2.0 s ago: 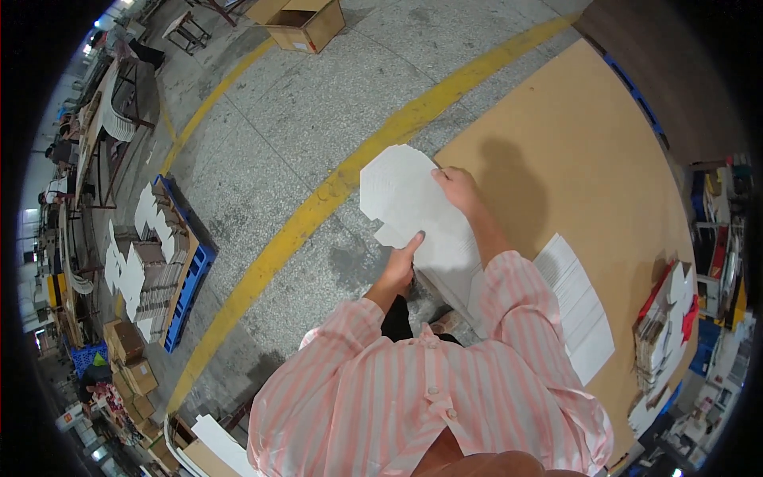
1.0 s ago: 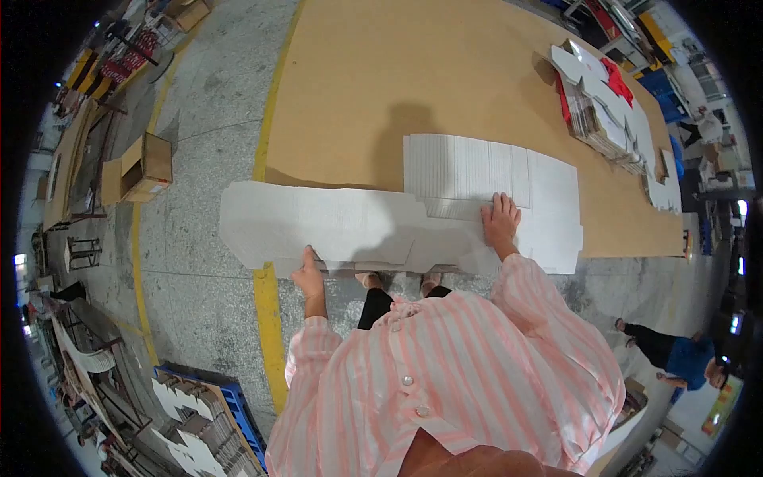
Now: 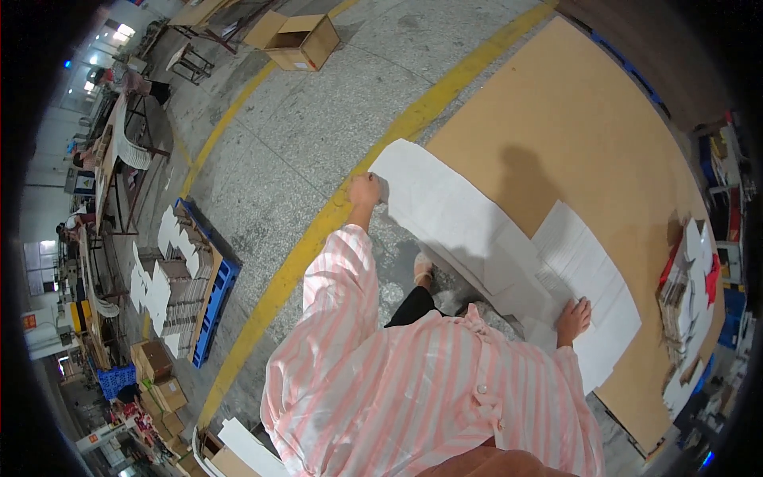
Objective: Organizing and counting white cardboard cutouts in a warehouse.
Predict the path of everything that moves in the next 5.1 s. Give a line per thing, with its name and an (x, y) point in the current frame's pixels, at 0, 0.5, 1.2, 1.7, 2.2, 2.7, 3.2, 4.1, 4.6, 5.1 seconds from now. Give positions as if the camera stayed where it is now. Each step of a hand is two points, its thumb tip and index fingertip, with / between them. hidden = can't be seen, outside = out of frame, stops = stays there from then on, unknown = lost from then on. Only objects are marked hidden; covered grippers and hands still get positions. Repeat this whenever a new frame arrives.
stack of white cardboard cutouts: (467, 229) (467, 226) (476, 235) (478, 238) (476, 237) (476, 236) (475, 238) (478, 237) (479, 241) (476, 235)
left hand: (374, 174)/(370, 175) (372, 189)/(392, 187) (418, 208)/(413, 203) (412, 210)/(415, 207) (422, 215)/(420, 214) (420, 211)/(419, 210) (419, 209)/(418, 209) (420, 210)/(419, 208) (424, 211)/(424, 212) (381, 182)/(386, 178)

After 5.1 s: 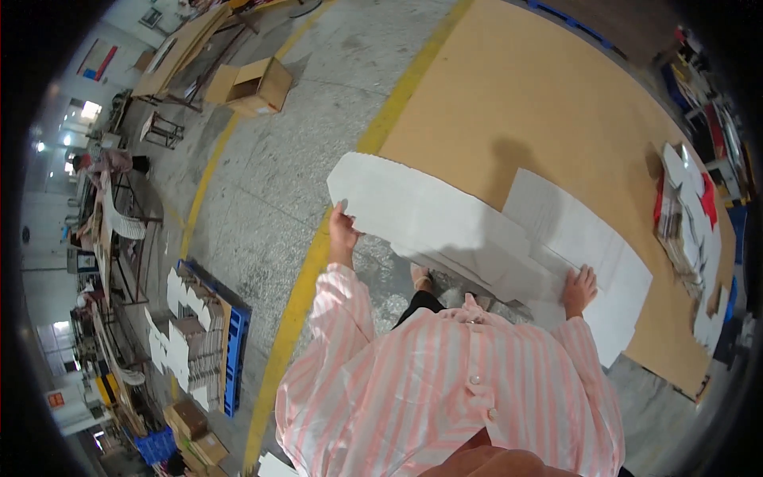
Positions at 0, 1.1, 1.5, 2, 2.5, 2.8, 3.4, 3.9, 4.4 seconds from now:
left hand: (341, 203)/(346, 198) (336, 211)/(351, 205) (378, 226)/(376, 224) (387, 212)/(382, 204) (387, 205)/(388, 210) (386, 205)/(387, 207) (383, 205)/(384, 206) (379, 199)/(392, 203) (399, 212)/(395, 218)

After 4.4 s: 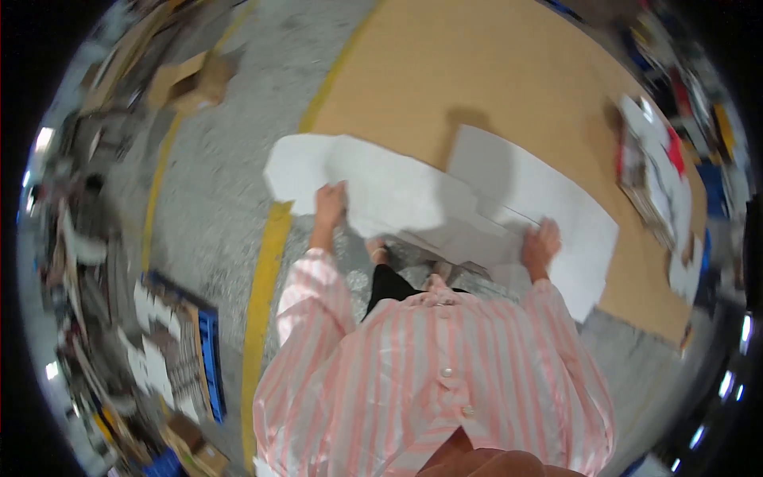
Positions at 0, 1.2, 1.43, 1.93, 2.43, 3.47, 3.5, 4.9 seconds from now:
stack of white cardboard cutouts: (397, 196) (412, 200) (406, 199) (407, 200) (396, 202) (398, 197) (397, 197) (424, 205)
left hand: (343, 184)/(341, 190) (345, 183)/(335, 185) (331, 171)/(336, 175) (339, 174)/(334, 179) (327, 176)/(326, 179) (351, 186)/(369, 185) (352, 188)/(367, 187) (360, 186)/(368, 194)
right hand: (529, 230)/(545, 220) (529, 231)/(547, 224) (528, 230)/(545, 223) (529, 232)/(546, 225) (524, 230)/(540, 223) (534, 232)/(549, 225) (534, 231)/(548, 224) (544, 239)/(560, 230)

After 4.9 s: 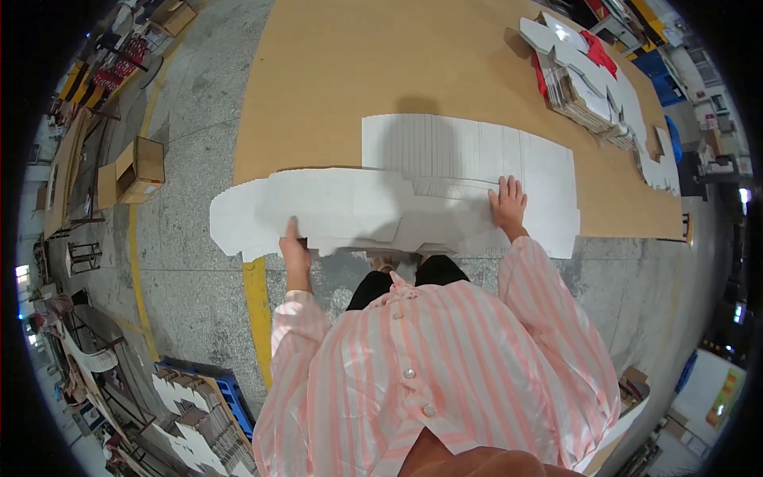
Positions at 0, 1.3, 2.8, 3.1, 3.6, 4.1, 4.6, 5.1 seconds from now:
stack of white cardboard cutouts: (355, 210) (353, 211) (347, 212) (347, 213) (358, 216) (374, 214) (346, 217) (347, 210)
left hand: (290, 218)/(301, 222) (291, 224)/(290, 226) (260, 212)/(266, 212) (265, 229)/(283, 221) (318, 231)/(318, 228) (320, 228)/(321, 228) (320, 229)/(322, 233) (314, 229)/(323, 222)

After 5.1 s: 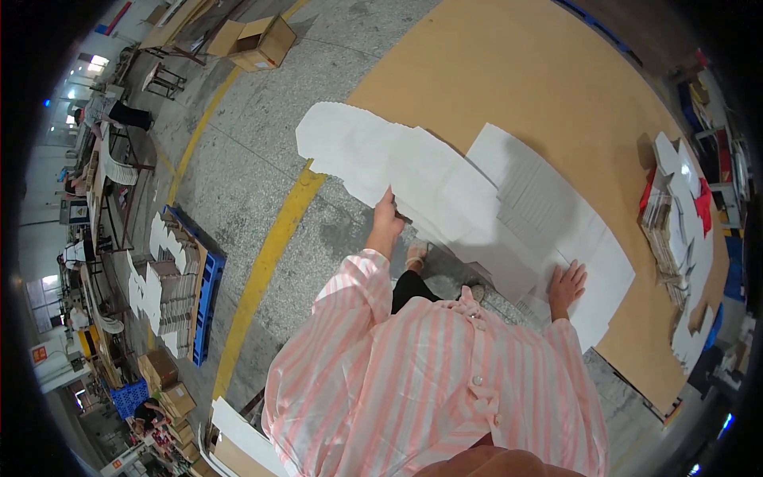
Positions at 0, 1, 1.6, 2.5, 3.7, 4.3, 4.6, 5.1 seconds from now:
stack of white cardboard cutouts: (427, 188) (478, 220) (523, 256) (535, 272) (528, 267) (473, 227) stops
left hand: (390, 184)/(400, 185) (463, 220)/(457, 225) (559, 308)/(565, 288) (565, 317)/(581, 306) (570, 321)/(584, 305) (447, 221)/(447, 216) stops

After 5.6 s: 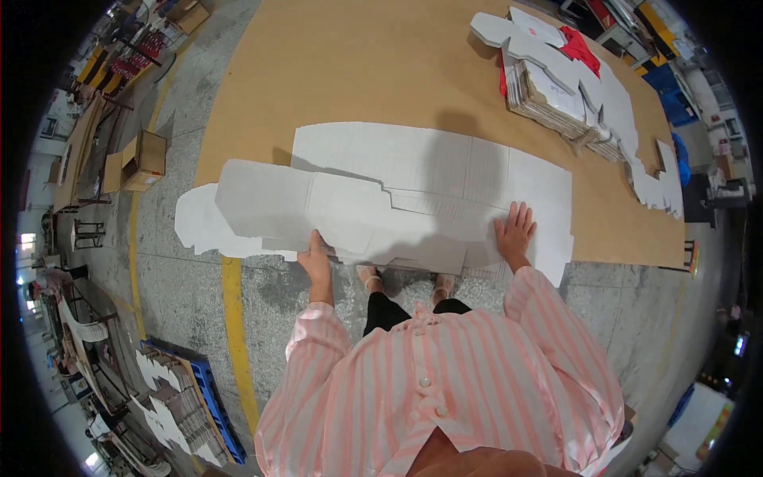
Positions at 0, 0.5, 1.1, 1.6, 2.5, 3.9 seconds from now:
stack of white cardboard cutouts: (341, 222) (343, 221) (346, 220) (334, 220) (321, 217) (383, 217)
left hand: (318, 233)/(312, 229) (308, 229)/(313, 227) (310, 233)/(311, 232) (311, 231)/(317, 231) (304, 228)/(316, 225) (409, 233)/(401, 221)

